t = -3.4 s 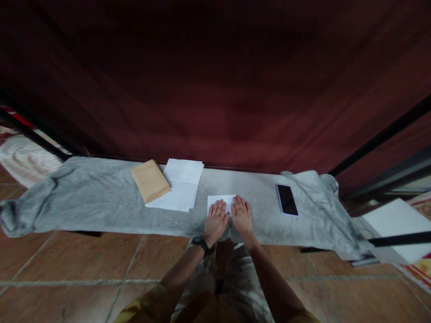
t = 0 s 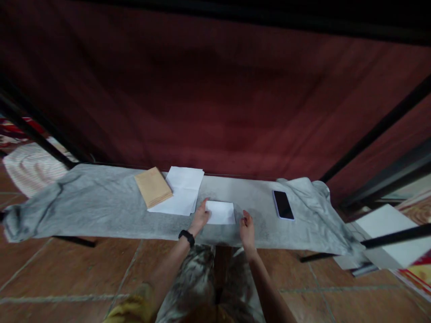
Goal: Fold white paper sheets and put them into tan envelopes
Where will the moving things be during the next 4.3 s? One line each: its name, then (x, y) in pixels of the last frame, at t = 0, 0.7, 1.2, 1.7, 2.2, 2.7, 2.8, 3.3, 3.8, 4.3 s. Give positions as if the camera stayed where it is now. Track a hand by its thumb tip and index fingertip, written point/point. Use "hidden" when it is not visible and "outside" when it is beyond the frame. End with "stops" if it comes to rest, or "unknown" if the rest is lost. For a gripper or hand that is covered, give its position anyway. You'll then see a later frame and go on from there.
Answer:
folded white paper sheet: (226, 208) (220, 210) (218, 212) (215, 212) (219, 212) stops
right hand: (241, 218)/(241, 212) (227, 215)/(227, 206) (227, 215)/(228, 205) (229, 216)/(228, 205) (230, 223)/(230, 212) (231, 230)/(231, 218) stops

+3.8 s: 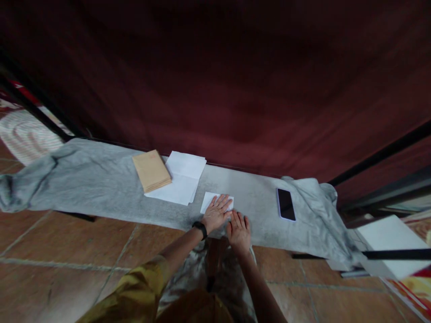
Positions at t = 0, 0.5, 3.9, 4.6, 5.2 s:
tan envelope: (152, 170) (152, 170) (201, 242) (204, 252) (203, 251)
left hand: (231, 213)/(232, 202) (221, 215)/(221, 203) (206, 263)/(205, 240) (209, 265)/(217, 240) (206, 265)/(217, 240)
right hand: (230, 224)/(230, 214) (231, 225)/(230, 213) (219, 253)/(213, 252) (229, 263)/(224, 256) (253, 254)/(249, 246)

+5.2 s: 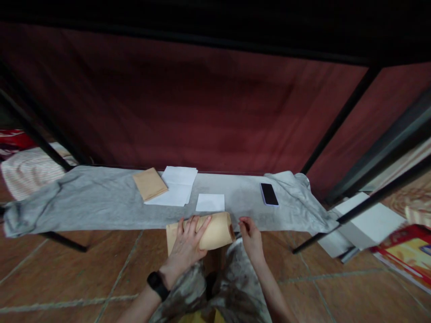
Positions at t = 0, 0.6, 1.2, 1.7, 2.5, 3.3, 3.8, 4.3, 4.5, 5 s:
folded white paper sheet: (210, 203) (210, 203) (210, 203) (210, 203) (210, 206) (217, 193) (220, 200) (220, 196) (216, 200) (212, 201)
tan envelope: (200, 233) (201, 257) (206, 239) (199, 217) (178, 225) (192, 220) (196, 218) (198, 215) stops
left hand: (203, 244)/(209, 218) (202, 271)/(216, 245) (194, 250)/(206, 228) (191, 230)/(197, 208) (166, 242)/(164, 216) (183, 236)/(179, 211) (185, 233)/(183, 209) (189, 229)/(187, 205) (191, 231)/(189, 206) (193, 228)/(189, 205)
right hand: (239, 223)/(237, 221) (216, 255)/(212, 249) (221, 235)/(217, 231) (227, 210)/(221, 216) (213, 200)/(215, 198) (222, 196)/(222, 201) (223, 204)/(223, 209) (226, 196)/(224, 199) (219, 204)/(218, 207) (218, 206)/(214, 211)

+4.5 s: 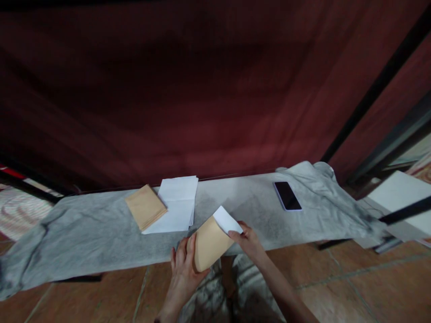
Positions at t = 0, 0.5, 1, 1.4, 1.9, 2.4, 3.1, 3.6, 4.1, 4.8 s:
folded white paper sheet: (226, 223) (221, 226) (223, 229) (229, 228) (236, 220) hidden hidden hidden hidden hidden
tan envelope: (210, 244) (208, 245) (210, 246) (214, 245) (213, 232) (221, 214) (219, 211) (222, 210) (219, 207) (219, 209)
left hand: (201, 264)/(193, 237) (204, 261)/(192, 237) (206, 261)/(196, 238) (209, 259)/(201, 236) (207, 253)/(191, 232) (206, 229)/(199, 227) (225, 225)/(222, 222) (224, 220)/(221, 215) (212, 214)/(209, 207) (232, 199)/(231, 189)
right hand: (230, 231)/(229, 233) (229, 235)/(225, 242) (229, 238)/(226, 240) (230, 235)/(231, 238) (235, 226)/(236, 231) (243, 222)/(243, 220) (239, 221)/(237, 222) (239, 222)/(239, 225) (239, 223)/(233, 214) (235, 227)/(228, 219)

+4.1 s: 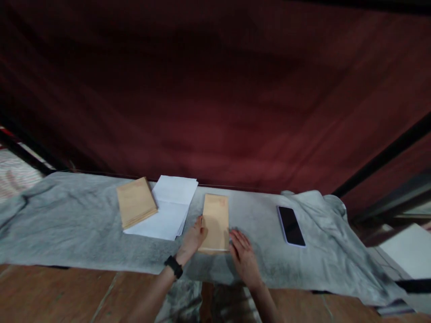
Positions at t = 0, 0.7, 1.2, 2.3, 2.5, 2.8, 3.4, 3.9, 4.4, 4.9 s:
left hand: (205, 229)/(204, 219) (231, 215)/(231, 204) (226, 240)/(229, 227) (213, 251)/(219, 244) (213, 251)/(219, 245) (213, 251)/(219, 246) (210, 251)/(218, 246) (209, 251)/(218, 245) (228, 233)/(229, 220) (229, 214)/(229, 203)
right hand: (233, 247)/(228, 234) (228, 250)/(222, 238) (231, 249)/(224, 238) (219, 220)/(219, 209) (219, 227)/(218, 214) (220, 234)/(216, 222) (224, 249)/(218, 238) (216, 267)/(213, 251) (218, 266)/(213, 254) (217, 264)/(213, 247)

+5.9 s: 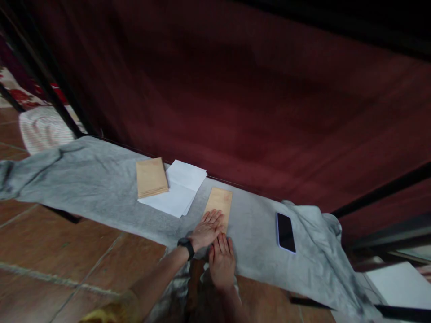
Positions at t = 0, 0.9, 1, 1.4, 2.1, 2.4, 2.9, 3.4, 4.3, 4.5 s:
left hand: (223, 228)/(225, 217) (207, 232)/(212, 219) (208, 232)/(212, 219) (210, 232)/(213, 217) (210, 232)/(212, 217) (210, 232)/(212, 217) (210, 232)/(212, 218) (210, 232)/(212, 217) (206, 230)/(207, 216) (205, 230)/(206, 213)
right hand: (215, 248)/(213, 237) (210, 227)/(211, 216) (210, 222)/(212, 211) (217, 207)/(224, 198) (220, 209)/(229, 201) (223, 217)/(230, 208) (210, 209)/(212, 200) (215, 209)/(220, 202) (222, 233)/(226, 220) (224, 234)/(227, 221)

